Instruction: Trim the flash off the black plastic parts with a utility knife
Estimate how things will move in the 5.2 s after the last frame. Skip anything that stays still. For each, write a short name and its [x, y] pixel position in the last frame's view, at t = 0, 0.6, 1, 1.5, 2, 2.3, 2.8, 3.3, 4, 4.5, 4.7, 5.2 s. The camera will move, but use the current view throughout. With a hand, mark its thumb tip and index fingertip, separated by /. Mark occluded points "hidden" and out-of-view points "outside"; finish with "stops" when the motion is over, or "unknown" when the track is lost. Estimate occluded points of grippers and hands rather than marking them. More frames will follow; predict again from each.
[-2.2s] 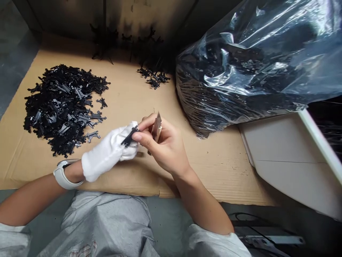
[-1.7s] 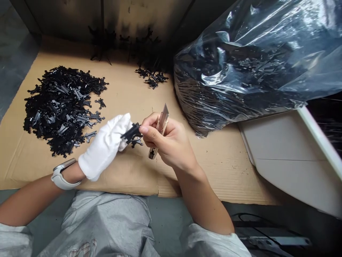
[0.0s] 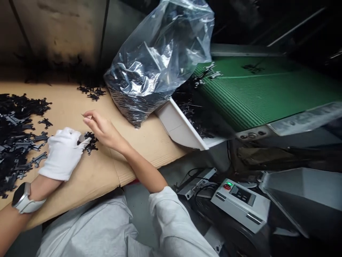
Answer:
utility knife: [107, 133] [116, 134] stops
black plastic sprue with parts: [206, 74] [206, 74] [206, 74] [184, 82] [221, 78] [252, 71] [101, 55] [72, 70] hidden hidden hidden hidden
left hand: [86, 138]/[78, 142] [83, 135]/[77, 136] [82, 135]/[78, 138] [84, 137]/[82, 140] [84, 138]/[83, 141] [83, 136]/[81, 139] [81, 133]/[82, 137] [78, 131]/[80, 135] [81, 134]/[78, 136] [83, 135]/[80, 136] [82, 135]/[79, 137] [81, 133]/[84, 137]
right hand: [83, 118]/[82, 118] [163, 100]/[163, 98] [183, 89]/[202, 73] [177, 88]/[181, 85] [212, 92]/[209, 83] [236, 88]/[235, 78] [108, 60]/[105, 49] [87, 73]/[84, 64] [182, 100]/[184, 100] unknown

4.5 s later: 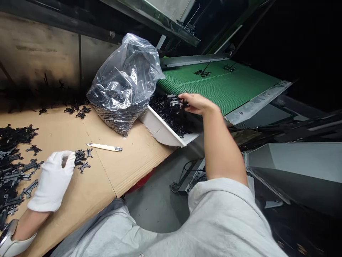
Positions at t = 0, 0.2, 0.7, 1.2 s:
bunch of black plastic sprues: hidden hidden [78, 63] [62, 100]

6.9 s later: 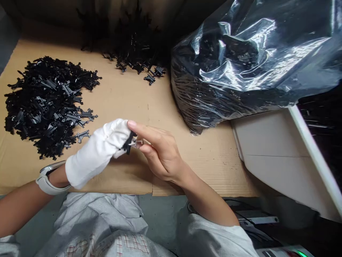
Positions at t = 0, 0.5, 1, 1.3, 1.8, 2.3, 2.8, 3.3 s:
utility knife: [139, 143] [137, 143] [156, 134] [152, 134] [162, 131] [146, 133] [135, 111] [99, 102]
small black plastic part: hidden hidden [125, 142] [127, 142] [132, 138] [129, 125] hidden hidden
right hand: [141, 149]/[122, 127] [137, 145]/[119, 128] [148, 142]/[131, 118] [125, 142]/[131, 137] [136, 137]/[140, 141] [144, 138]/[131, 120] [123, 116]/[124, 114] [100, 111]/[98, 113]

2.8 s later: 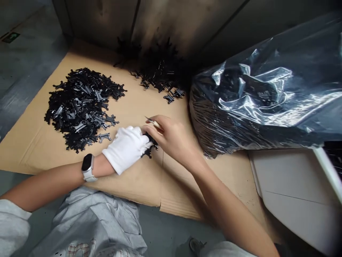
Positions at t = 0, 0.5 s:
utility knife: [156, 124] [123, 110]
left hand: [147, 140]/[142, 140] [153, 145]/[151, 147]
right hand: [144, 126]/[144, 125] [122, 118]/[119, 120]

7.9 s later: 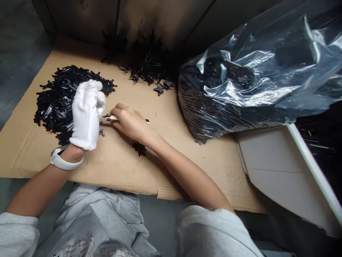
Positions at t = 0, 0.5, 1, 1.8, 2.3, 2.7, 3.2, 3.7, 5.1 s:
utility knife: [114, 118] [160, 113] [158, 134] [143, 136] [143, 138] [144, 137] [144, 138] [144, 138] [165, 129]
small black plastic part: [107, 118] [132, 109] [137, 133] [142, 125] [144, 126] [145, 129] [145, 129] [146, 129] [147, 127]
left hand: [95, 84]/[98, 87] [116, 95]/[116, 100] [142, 117]/[132, 139] [150, 127]/[137, 137] [145, 124]/[138, 145] [142, 126]/[134, 143] [146, 130]/[136, 144] [143, 125]/[135, 144] [143, 124]/[133, 145]
right hand: [115, 122]/[111, 120] [134, 109]/[135, 111] [139, 133]/[137, 134] [142, 140]/[130, 114] [141, 141]/[127, 121] [144, 141]/[128, 116] [144, 141]/[128, 120] [142, 141]/[128, 118] [140, 131]/[135, 123]

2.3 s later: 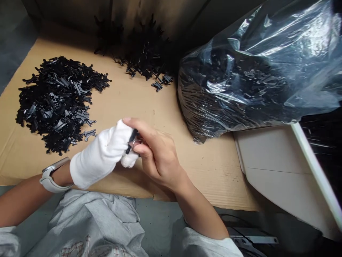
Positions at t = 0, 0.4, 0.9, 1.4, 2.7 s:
utility knife: [137, 143] [137, 143] [137, 144] [137, 145] [162, 132]
right hand: [134, 147]/[118, 123] [137, 148]/[119, 118] [137, 148]/[118, 122] [134, 148]/[119, 120] [133, 135]/[128, 125]

